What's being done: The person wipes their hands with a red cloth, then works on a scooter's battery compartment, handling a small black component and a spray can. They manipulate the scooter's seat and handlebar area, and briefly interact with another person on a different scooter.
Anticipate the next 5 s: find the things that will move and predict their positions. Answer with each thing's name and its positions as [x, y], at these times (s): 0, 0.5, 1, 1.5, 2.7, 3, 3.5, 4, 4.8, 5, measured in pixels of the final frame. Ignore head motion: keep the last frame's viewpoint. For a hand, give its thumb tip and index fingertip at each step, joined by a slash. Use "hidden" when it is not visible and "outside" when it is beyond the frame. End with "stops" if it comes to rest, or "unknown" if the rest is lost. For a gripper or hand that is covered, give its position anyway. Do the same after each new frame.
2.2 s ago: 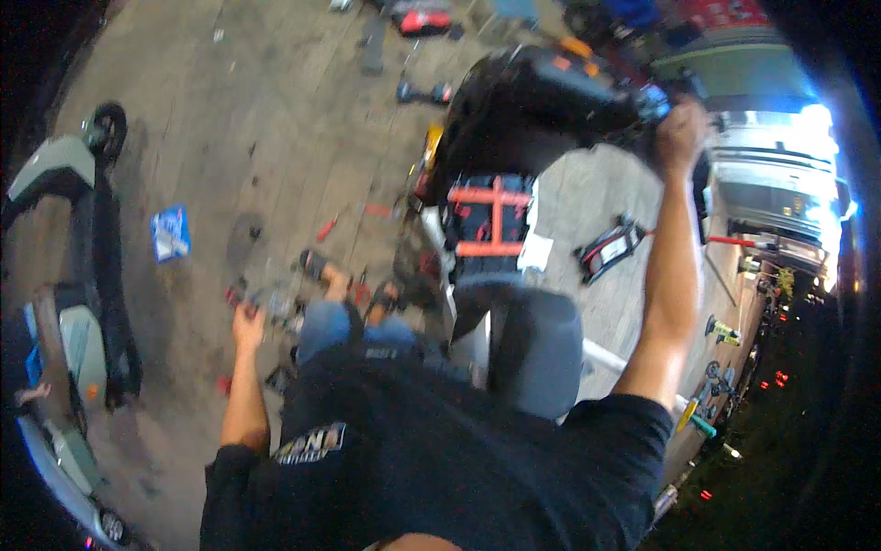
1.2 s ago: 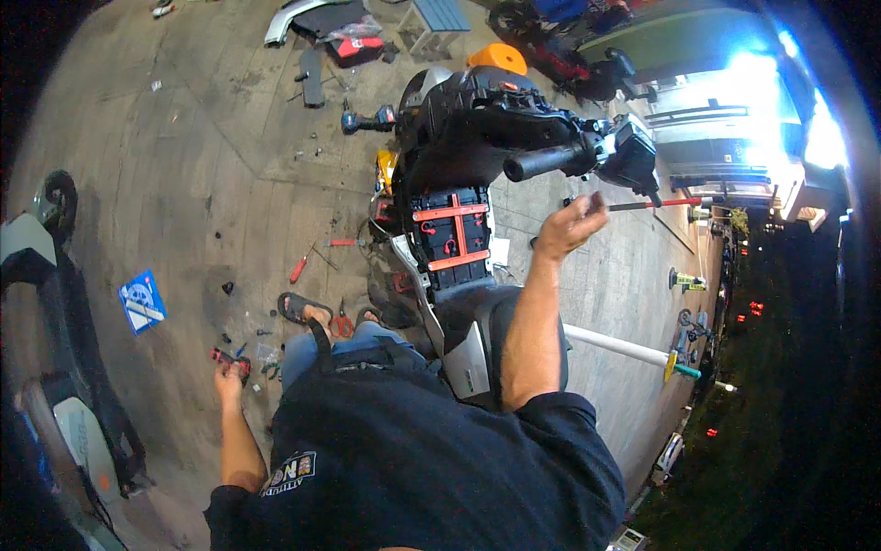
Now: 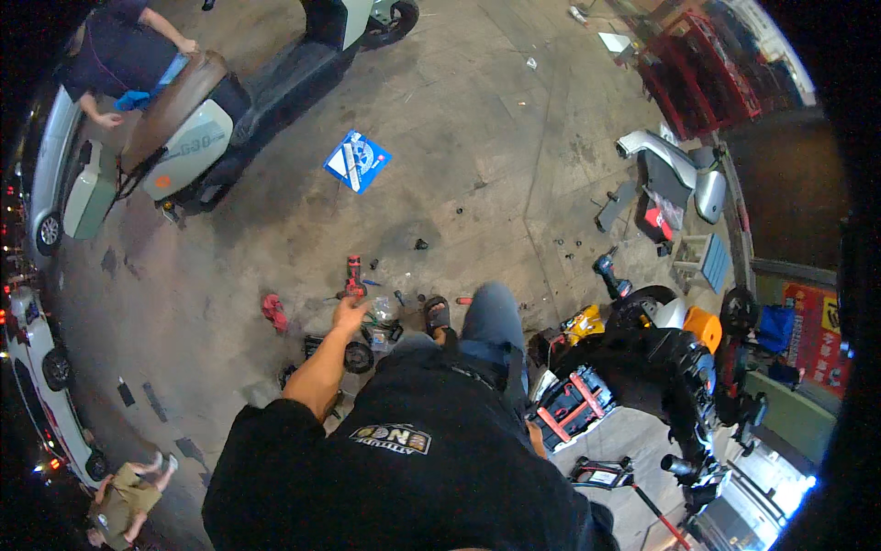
small black component: [611, 196] [611, 196] [611, 196] [611, 196] [606, 203] [599, 190] [550, 156] [352, 172] [147, 295] [138, 301]
left hand: [368, 304]/[358, 299] [347, 321]/[347, 326] [350, 284]/[346, 282] [473, 219]/[466, 214] [579, 173]/[577, 174] [592, 183]/[581, 181] [542, 175]/[527, 170] [354, 188]/[351, 189] [159, 295]/[161, 295] [149, 295]/[152, 298]
right hand: [517, 419]/[514, 421] [579, 286]/[580, 291] [531, 370]/[527, 375] [521, 348]/[518, 349] [597, 196]/[598, 212] [591, 183]/[583, 204] [539, 131]/[510, 137] [353, 109]/[328, 105] [299, 134]/[306, 132] [285, 175]/[294, 171]

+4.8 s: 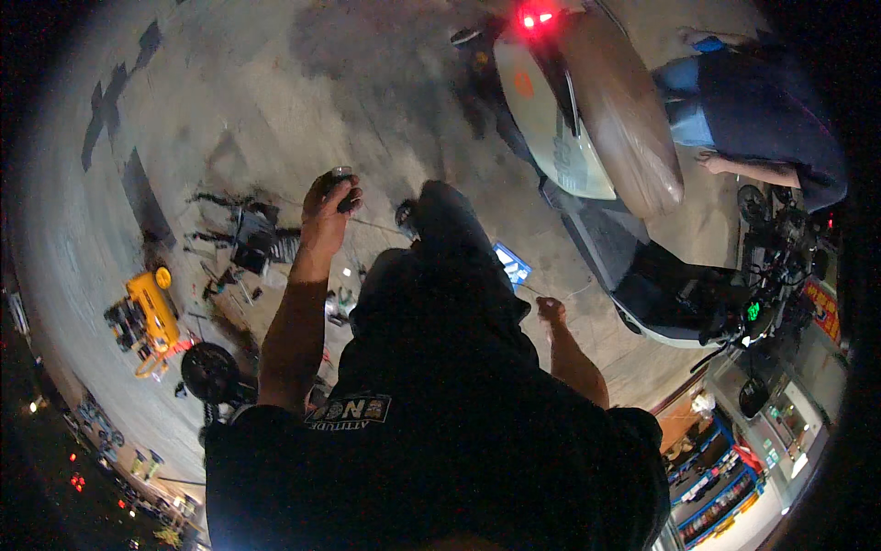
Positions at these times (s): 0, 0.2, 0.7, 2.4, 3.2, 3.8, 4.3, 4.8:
small black component: [343, 190] [321, 94] outside outside [603, 6] [613, 7] [629, 12] [619, 10]
pale green scooter with brown seat: [613, 207] [613, 207] [613, 207] [613, 207] [638, 177] [659, 178] [674, 167] [692, 174]
left hand: [345, 187]/[345, 176] [339, 116]/[335, 110] [250, 12]/[248, 13] [688, 35]/[689, 46] [764, 260]/[764, 274] [771, 271]/[772, 281] [776, 276]/[776, 289] [782, 266]/[781, 285]
right hand: [535, 302]/[534, 302] [495, 283]/[498, 289] [478, 121]/[469, 146] [606, 10]/[601, 11] outside outside outside/[571, 8] [564, 2]/[563, 13]

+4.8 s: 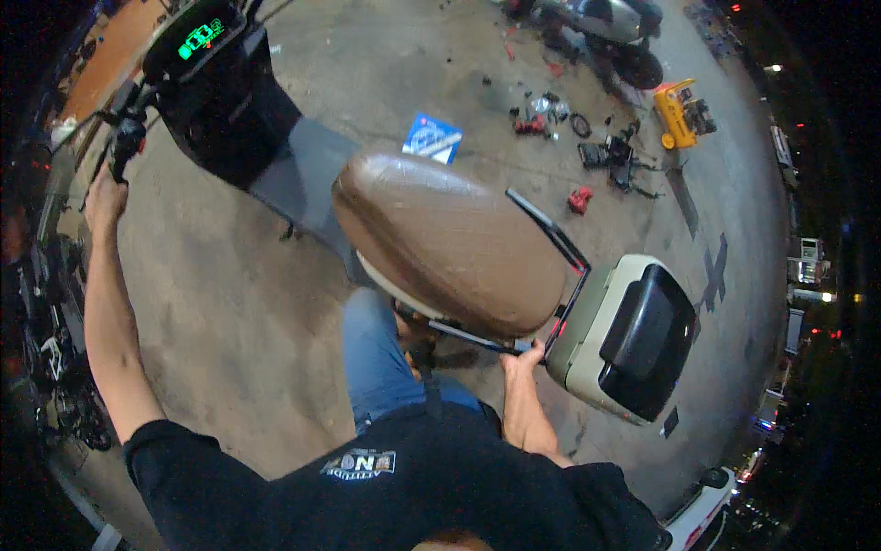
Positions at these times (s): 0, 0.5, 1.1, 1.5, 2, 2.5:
small black component: [523, 346] [510, 365] [550, 377] [530, 363] [494, 386] [566, 360]
pale green scooter with brown seat: [372, 207] [366, 201] [376, 199] [376, 192] [403, 178] [403, 178]
left hand: [115, 184]/[109, 157] [126, 236]/[117, 214] [131, 219]/[123, 200] [117, 197]/[105, 184] [306, 255]/[304, 224] [396, 403]/[383, 395]
right hand: [535, 338]/[525, 329] [526, 352]/[512, 345] [563, 363]/[552, 360] [547, 351]/[539, 348] [495, 375]/[494, 366] [560, 361]/[559, 358]

